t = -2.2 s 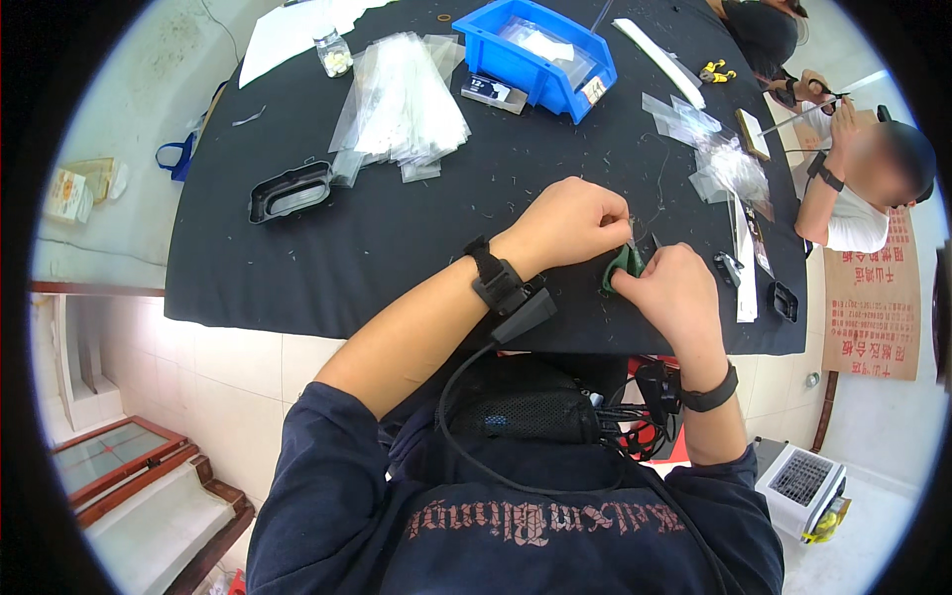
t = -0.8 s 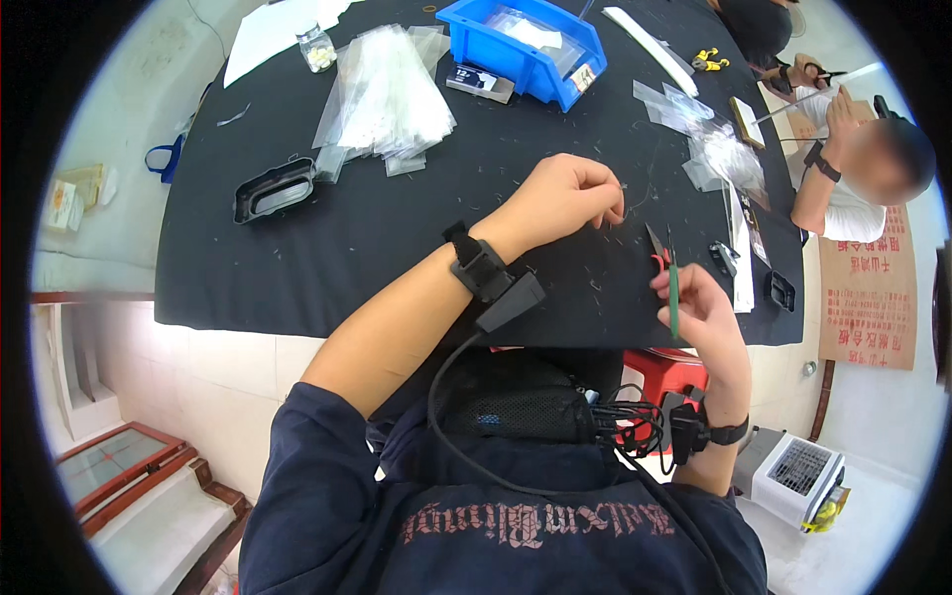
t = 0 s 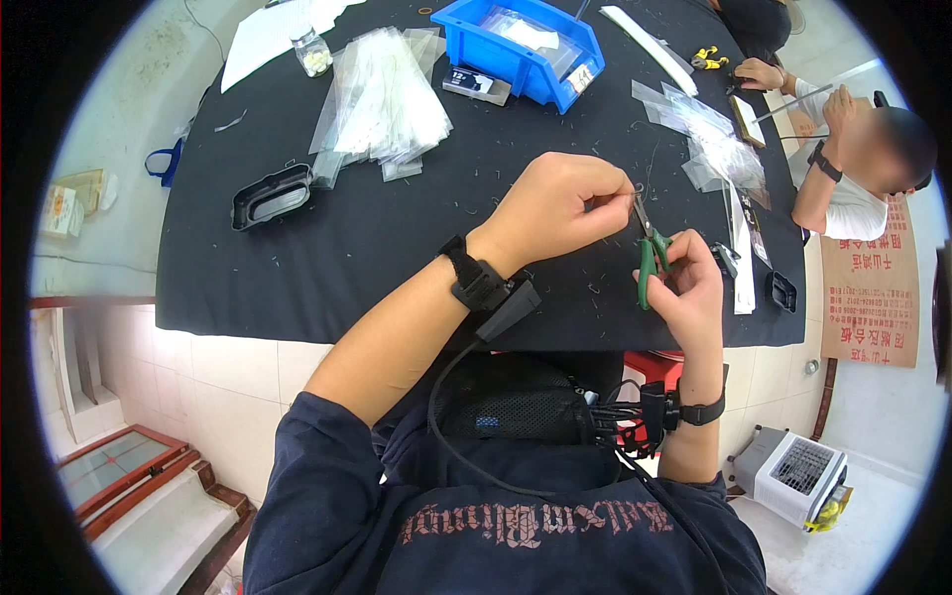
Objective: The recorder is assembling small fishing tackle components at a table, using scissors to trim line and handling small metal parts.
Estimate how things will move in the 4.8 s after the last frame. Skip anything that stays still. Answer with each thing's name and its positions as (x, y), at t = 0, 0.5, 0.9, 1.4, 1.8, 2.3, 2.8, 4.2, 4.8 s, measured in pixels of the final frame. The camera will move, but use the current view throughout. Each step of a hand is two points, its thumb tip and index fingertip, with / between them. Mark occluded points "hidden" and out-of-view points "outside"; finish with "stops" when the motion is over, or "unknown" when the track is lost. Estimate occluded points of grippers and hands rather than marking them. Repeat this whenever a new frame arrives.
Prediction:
green-handled scissors: (650, 250) (651, 248) (657, 248) (657, 248) (656, 249) (665, 256) (657, 254) (660, 253) (682, 250)
right hand: (643, 275)/(666, 264) (649, 274)/(668, 262) (659, 275)/(674, 263) (655, 275)/(672, 263) (656, 272)/(671, 265) (660, 278)/(681, 268) (658, 278)/(675, 267) (661, 280)/(680, 269) (664, 271)/(692, 262)

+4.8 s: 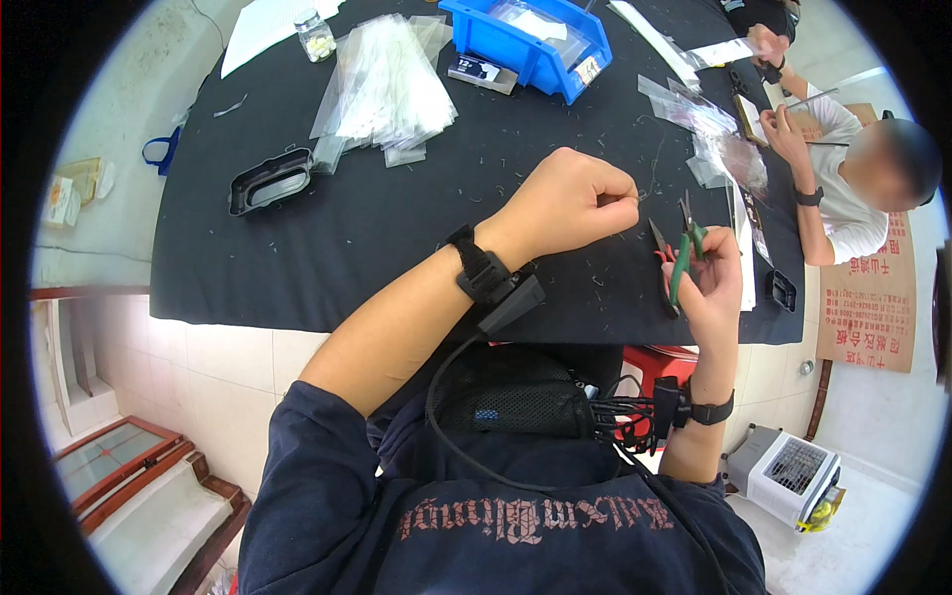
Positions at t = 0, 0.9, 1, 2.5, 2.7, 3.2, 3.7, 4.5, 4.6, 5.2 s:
green-handled scissors: (687, 245) (665, 246) (665, 247) (660, 252) (630, 258) (609, 257) stops
thin fishing line with hooks: (643, 196) (644, 199) (644, 199) (629, 163) (621, 153) (608, 64) outside stops
left hand: (630, 207)/(621, 208) (631, 214)/(622, 213) (631, 214)/(622, 214) (619, 161)/(623, 192) (607, 149)/(614, 178) (603, 42)/(625, 71) outside stops
right hand: (668, 265)/(695, 257) (664, 271)/(684, 261) (663, 271)/(684, 261) (653, 274)/(679, 282) (635, 284)/(656, 280) (613, 279)/(631, 271) outside unknown

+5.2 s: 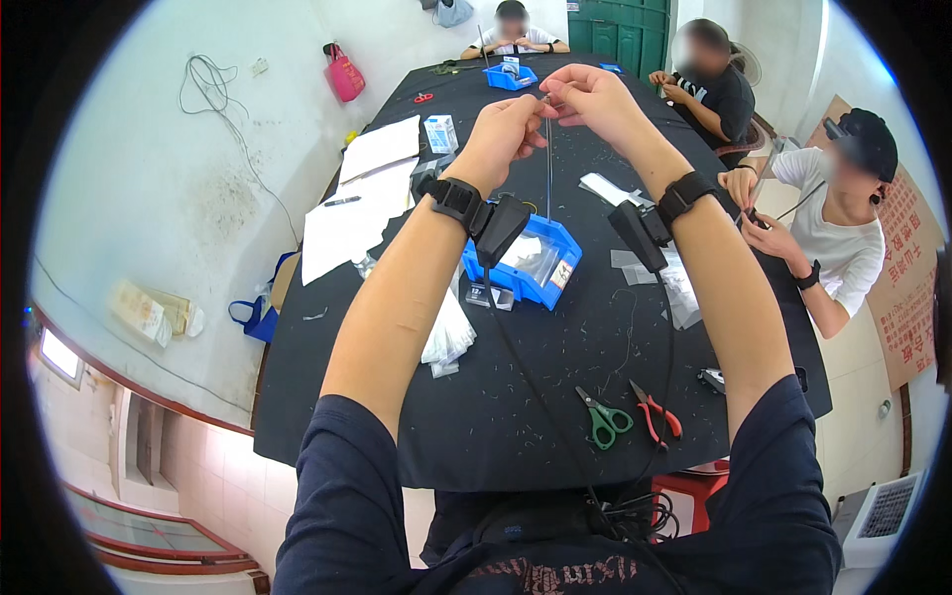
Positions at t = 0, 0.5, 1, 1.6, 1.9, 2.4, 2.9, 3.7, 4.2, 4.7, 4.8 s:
thin fishing line with hooks: (544, 103) (544, 104) (541, 102) (544, 100) (547, 100) (547, 99) (546, 105) (515, 146) (523, 145) (544, 157) (546, 159)
left hand: (537, 101)/(552, 116) (536, 100)/(552, 115) (541, 104)/(554, 119) (544, 103)/(555, 118) (545, 101)/(554, 120) (544, 99)/(554, 121) (543, 104)/(556, 119) (459, 176)/(457, 147) (488, 181)/(487, 174) (514, 203)/(533, 212) (523, 206)/(542, 220)
right hand: (546, 85)/(539, 91) (546, 89)/(537, 93) (542, 93)/(533, 88) (547, 90)/(537, 78) (549, 89)/(542, 75) (549, 89)/(542, 74) (553, 95)/(539, 82) (558, 98)/(553, 87) (559, 99)/(556, 91) (566, 98)/(562, 88) (569, 99)/(566, 86)

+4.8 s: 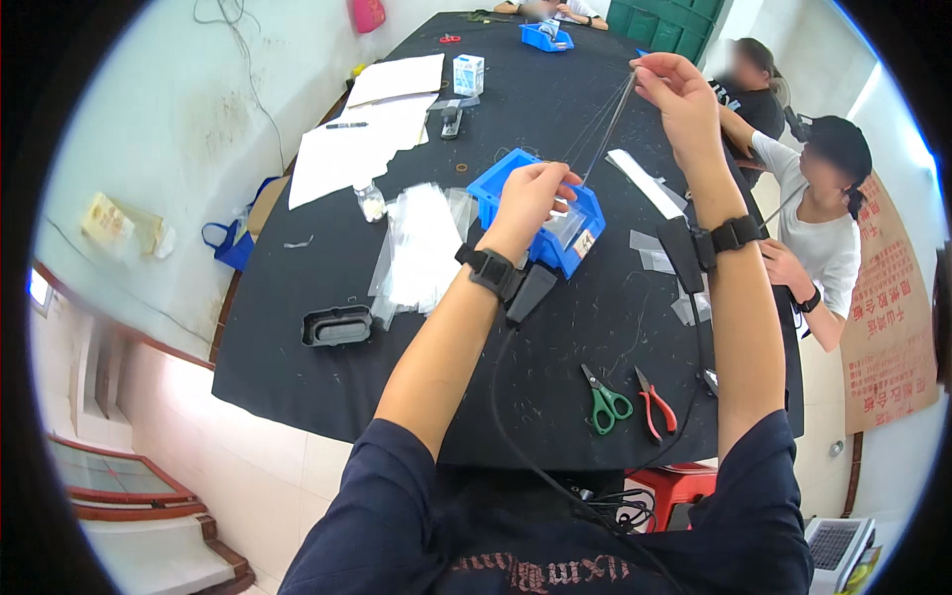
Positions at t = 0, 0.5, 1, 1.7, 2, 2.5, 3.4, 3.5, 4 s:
thin fishing line with hooks: (598, 122) (599, 121) (596, 124) (593, 123) (596, 121) (592, 121) (582, 138) (577, 158) (577, 154)
long clear plastic sleeve: hidden hidden (652, 187) (667, 151) (657, 55) (650, 53) (634, 67) (626, 101) (615, 110)
left hand: (560, 163)/(575, 183) (568, 167)/(578, 196) (565, 167)/(576, 195) (563, 166)/(575, 192) (561, 164)/(574, 191) (562, 164)/(575, 190) (557, 162)/(571, 184) (550, 161)/(567, 181) (532, 152)/(556, 168)
right hand: (641, 70)/(638, 57) (664, 198)/(669, 191) (673, 210)/(678, 208) (667, 139)/(668, 146) (658, 61)/(649, 60) (656, 46)/(648, 49) (616, 117)/(613, 103) (606, 136)/(605, 124) (631, 88)/(635, 75)

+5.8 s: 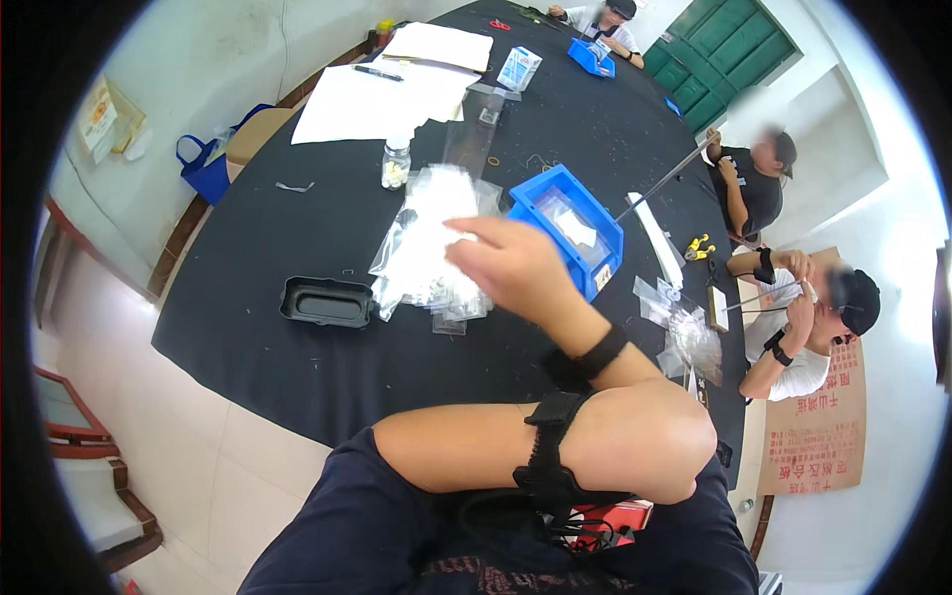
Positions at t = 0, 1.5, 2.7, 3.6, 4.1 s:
left hand: (668, 479)/(648, 470) (388, 472)/(395, 490) (309, 504)/(309, 503) (312, 496)/(310, 493) (310, 498)/(306, 495)
right hand: (457, 259)/(460, 252) (641, 345)/(641, 340) (644, 339)/(643, 334) (637, 342)/(635, 336) (636, 344)/(633, 338)

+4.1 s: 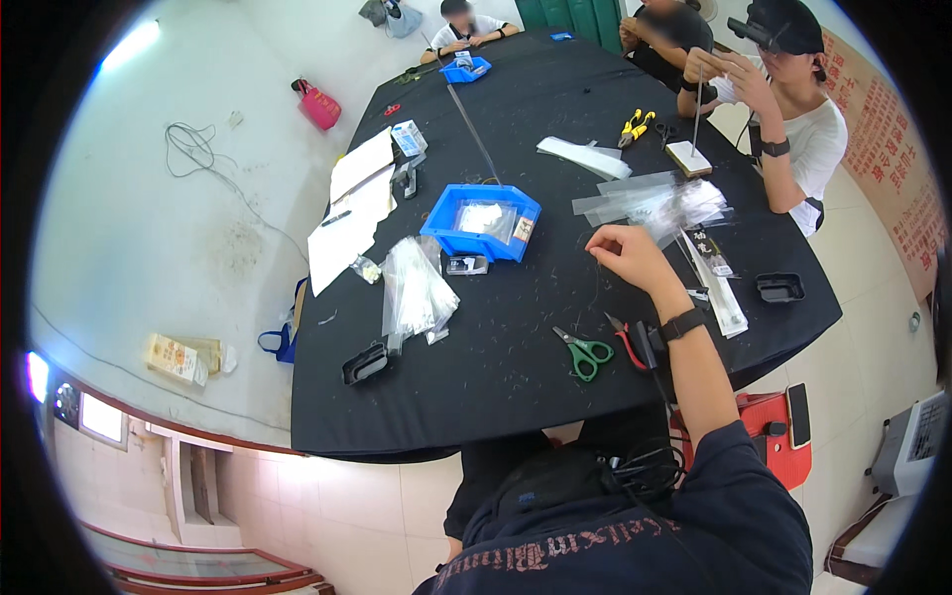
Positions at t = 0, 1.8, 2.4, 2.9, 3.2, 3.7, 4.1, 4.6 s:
small blue and white packet: hidden hidden hidden hidden (437, 552) (535, 443) (557, 446) (554, 454)
left hand: (470, 527)/(468, 526) (478, 564)/(475, 565) (473, 560)/(472, 562) (480, 554)/(479, 547) (438, 547)/(434, 551) (532, 443)/(536, 434) (556, 460)/(556, 446) (564, 484)/(555, 432)
right hand: (596, 253)/(594, 250) (602, 250)/(600, 250) (602, 251)/(600, 249) (605, 249)/(602, 248) (630, 210)/(627, 208) (551, 462)/(549, 458) (566, 453)/(577, 444) (559, 455)/(565, 452)

